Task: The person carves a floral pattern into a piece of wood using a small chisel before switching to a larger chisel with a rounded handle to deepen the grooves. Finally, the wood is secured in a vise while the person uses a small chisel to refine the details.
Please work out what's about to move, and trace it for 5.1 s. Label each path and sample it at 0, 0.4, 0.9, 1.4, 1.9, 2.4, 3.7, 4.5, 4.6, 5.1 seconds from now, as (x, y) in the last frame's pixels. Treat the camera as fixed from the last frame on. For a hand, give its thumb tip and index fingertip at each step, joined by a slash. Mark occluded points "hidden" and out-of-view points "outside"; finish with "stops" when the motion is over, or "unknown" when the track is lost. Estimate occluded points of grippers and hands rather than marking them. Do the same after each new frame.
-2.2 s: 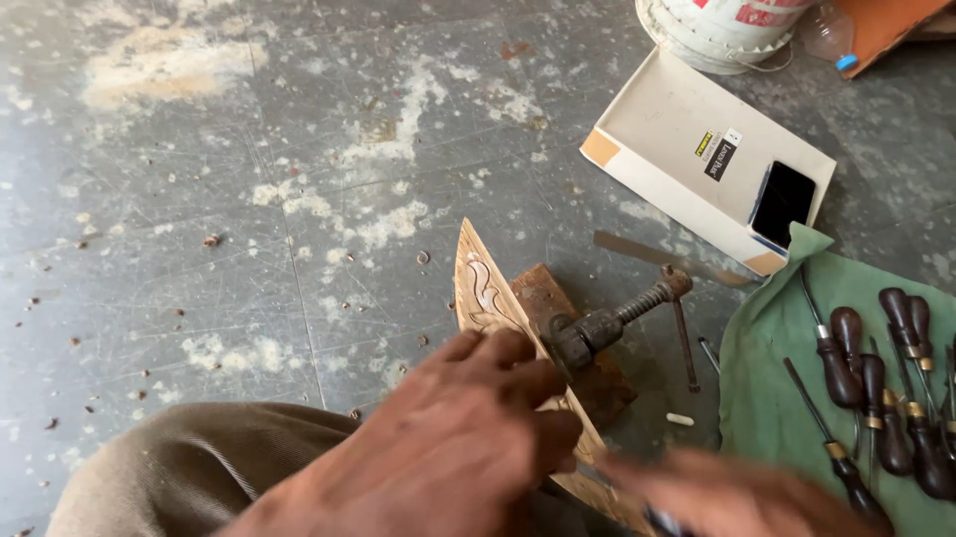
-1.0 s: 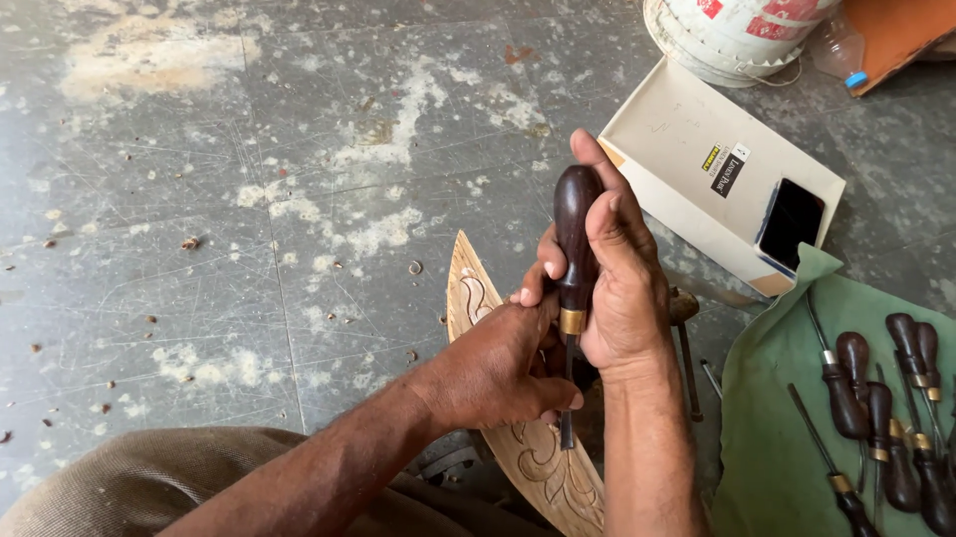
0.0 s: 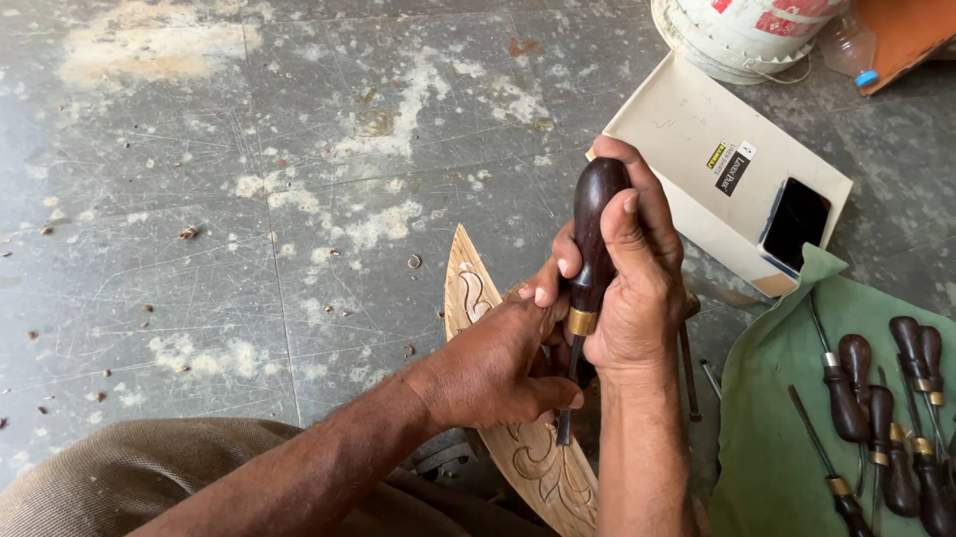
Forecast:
chisel with dark rounded wooden handle and brass ferrule: (587, 291) (593, 298) (597, 308) (595, 300) (596, 308) (614, 311) (633, 333) (601, 354) (607, 341) (648, 346)
left hand: (577, 397)/(593, 325) (578, 409)/(576, 366) (568, 425)/(565, 374) (575, 407)/(579, 356) (565, 416)/(565, 364) (577, 420)/(574, 370) (569, 433)/(591, 374) (558, 444)/(561, 401) (561, 450)/(558, 411) (582, 438)/(603, 383)
right hand: (637, 192)/(599, 145) (643, 199)/(610, 159) (646, 220)/(626, 183) (645, 201)/(622, 164) (640, 219)/(627, 189) (667, 215)/(657, 176) (720, 255)/(713, 204) (656, 257)/(642, 218) (658, 252)/(645, 214) (754, 278)/(737, 218)

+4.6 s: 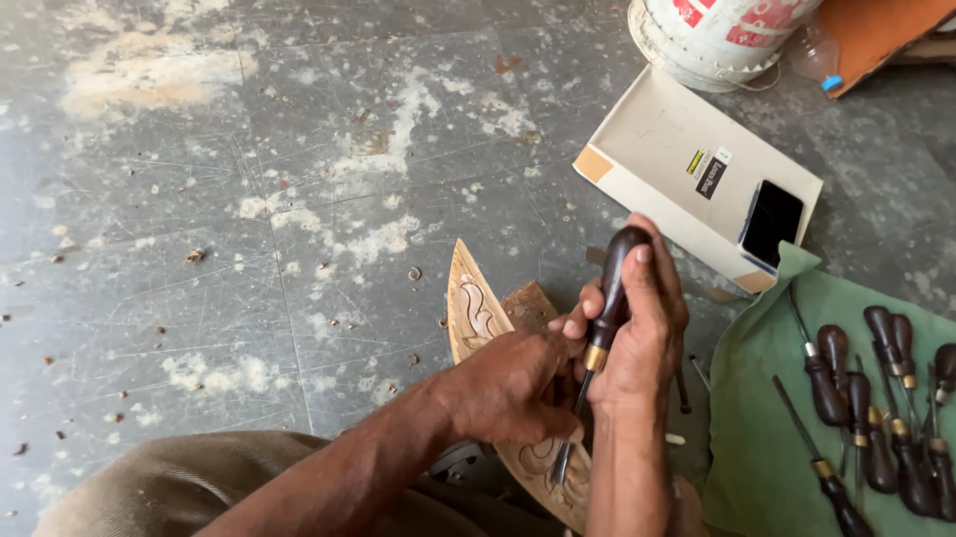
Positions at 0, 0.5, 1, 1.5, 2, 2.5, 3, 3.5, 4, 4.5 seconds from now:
chisel with dark rounded wooden handle and brass ferrule: (602, 337) (641, 339) (606, 337) (585, 331) (611, 334) (540, 333) (493, 363) (478, 371) (523, 353) (478, 359)
left hand: (564, 443)/(559, 406) (582, 430)/(600, 377) (569, 438)/(567, 404) (563, 438)/(558, 402) (563, 435)/(565, 395) (531, 444)/(538, 397) (519, 462)/(516, 416) (514, 465)/(503, 417) (523, 451)/(516, 391) (508, 452)/(497, 393)
right hand: (646, 251)/(632, 216) (735, 272)/(716, 217) (657, 252)/(643, 211) (621, 239)/(610, 202) (681, 259)/(652, 202) (568, 249)/(539, 196) (493, 290)/(461, 225) (455, 301)/(424, 248) (545, 283)/(500, 216) (469, 288)/(438, 227)

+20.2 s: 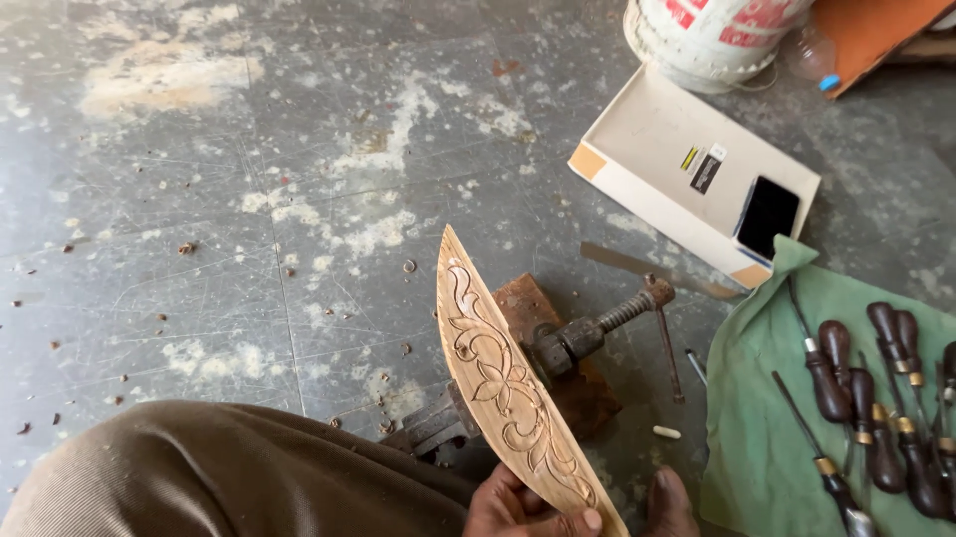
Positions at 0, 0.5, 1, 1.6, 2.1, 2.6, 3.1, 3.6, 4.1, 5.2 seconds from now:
chisel with dark rounded wooden handle and brass ferrule: hidden hidden (699, 474) (525, 278) (556, 301) (569, 306) (573, 307) (563, 315) (576, 311) (569, 317)
left hand: (586, 504)/(563, 440) (576, 484)/(555, 437) unknown

